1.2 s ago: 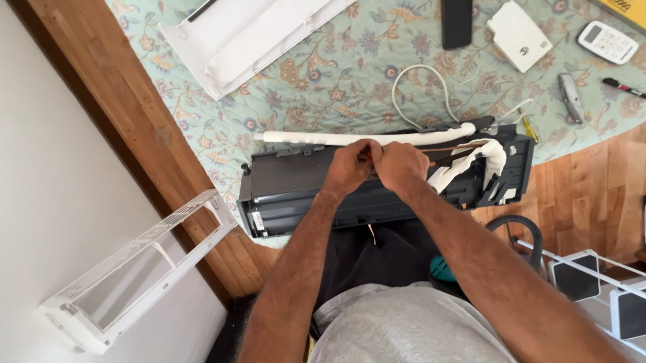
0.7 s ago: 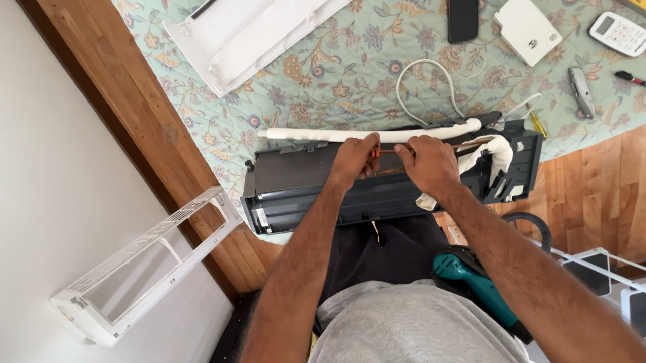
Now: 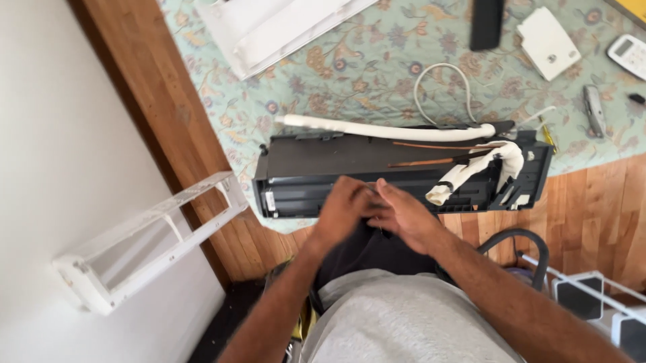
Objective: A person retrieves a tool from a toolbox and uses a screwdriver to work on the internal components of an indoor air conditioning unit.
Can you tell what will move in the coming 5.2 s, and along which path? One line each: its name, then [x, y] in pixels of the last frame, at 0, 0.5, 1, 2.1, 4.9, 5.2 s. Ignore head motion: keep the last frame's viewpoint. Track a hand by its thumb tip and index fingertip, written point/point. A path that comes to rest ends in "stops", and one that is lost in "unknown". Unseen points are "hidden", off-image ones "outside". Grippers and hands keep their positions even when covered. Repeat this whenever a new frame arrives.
small orange pipe cutter: [370, 193] [352, 232] [365, 235] [276, 274] hidden hidden
left hand: [368, 189]/[369, 188] [317, 243]/[316, 236] [295, 277]/[293, 266] [292, 275]/[296, 276] unknown
right hand: [379, 180]/[367, 184] [346, 219]/[340, 213] [361, 227]/[353, 213] [413, 227]/[399, 224] unknown

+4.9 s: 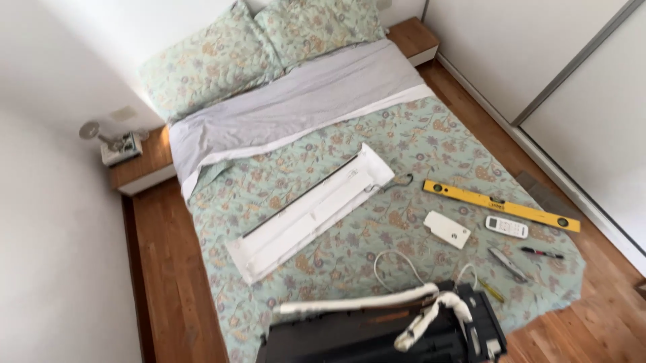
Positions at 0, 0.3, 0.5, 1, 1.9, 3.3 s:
black smartphone: hidden hidden outside outside outside [370, 254]

